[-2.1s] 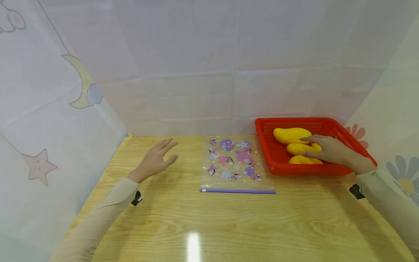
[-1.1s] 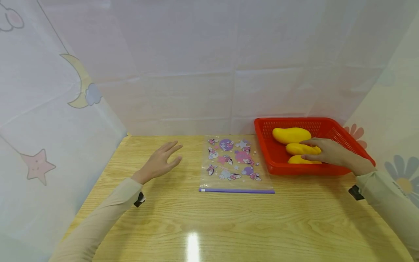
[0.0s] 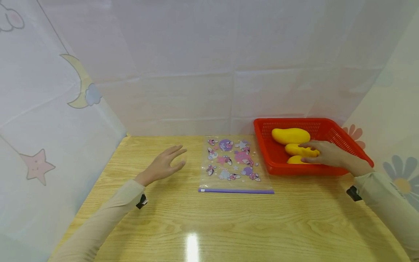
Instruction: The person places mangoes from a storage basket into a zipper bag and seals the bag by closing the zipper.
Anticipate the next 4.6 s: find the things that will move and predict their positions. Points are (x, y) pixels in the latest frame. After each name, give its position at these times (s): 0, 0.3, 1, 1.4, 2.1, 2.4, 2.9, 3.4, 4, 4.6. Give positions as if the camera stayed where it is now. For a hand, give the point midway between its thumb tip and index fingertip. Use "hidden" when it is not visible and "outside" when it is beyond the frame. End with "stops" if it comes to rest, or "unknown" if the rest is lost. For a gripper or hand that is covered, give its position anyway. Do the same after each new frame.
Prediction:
left hand: (189, 157) (192, 159) (196, 163) (198, 164) (202, 168) (203, 170) (205, 172) (208, 174) (211, 177) (213, 182)

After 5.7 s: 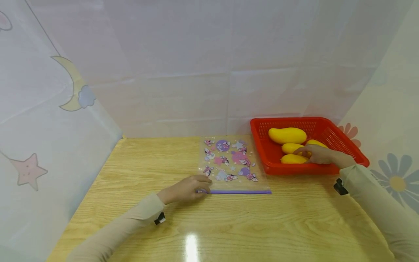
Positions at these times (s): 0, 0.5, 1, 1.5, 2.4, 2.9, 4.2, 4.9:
left hand: (212, 195) (214, 197) (216, 192) (217, 191) (218, 192) (218, 191) (218, 190) (218, 183)

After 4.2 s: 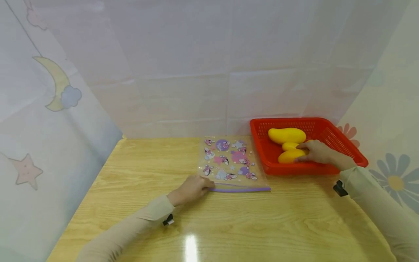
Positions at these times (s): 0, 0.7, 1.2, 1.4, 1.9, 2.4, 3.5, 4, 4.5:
yellow mango: (294, 157) (293, 156) (293, 158) (293, 158) (292, 157) (293, 155) (291, 150) (290, 148) (289, 147)
left hand: (217, 189) (218, 182) (218, 180) stops

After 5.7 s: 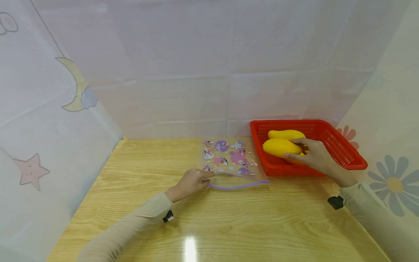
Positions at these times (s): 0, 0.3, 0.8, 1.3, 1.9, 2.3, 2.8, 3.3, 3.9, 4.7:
yellow mango: (282, 148) (281, 148) (278, 151) (276, 153) (273, 156) (271, 157) (269, 160) (265, 161) (259, 166) (253, 173)
right hand: (294, 150) (293, 150) (291, 153) (288, 156) (285, 159) (284, 161) (281, 163) (277, 165) (272, 170) (264, 177)

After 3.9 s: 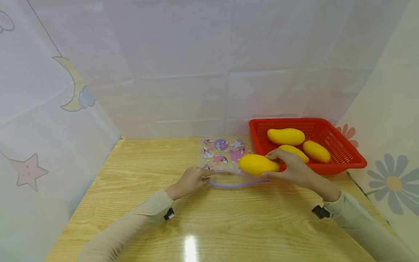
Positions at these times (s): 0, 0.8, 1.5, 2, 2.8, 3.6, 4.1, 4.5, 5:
yellow mango: (259, 165) (252, 171) (244, 176) (242, 178) (238, 180) (232, 178) (231, 179) (230, 180) (230, 174)
right hand: (272, 168) (264, 175) (255, 180) (252, 183) (246, 184) (239, 184) (236, 184) (239, 183) (238, 178)

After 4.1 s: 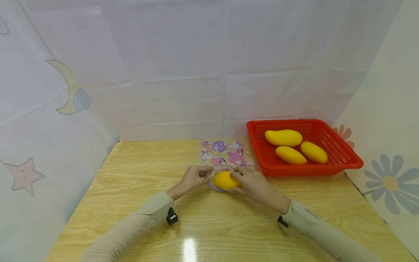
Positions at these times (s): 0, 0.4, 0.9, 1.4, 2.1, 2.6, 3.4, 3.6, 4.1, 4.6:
right hand: (234, 185) (238, 185) (236, 179) (235, 178) (240, 182) (243, 182) (241, 184) (241, 184) (243, 184) (245, 180)

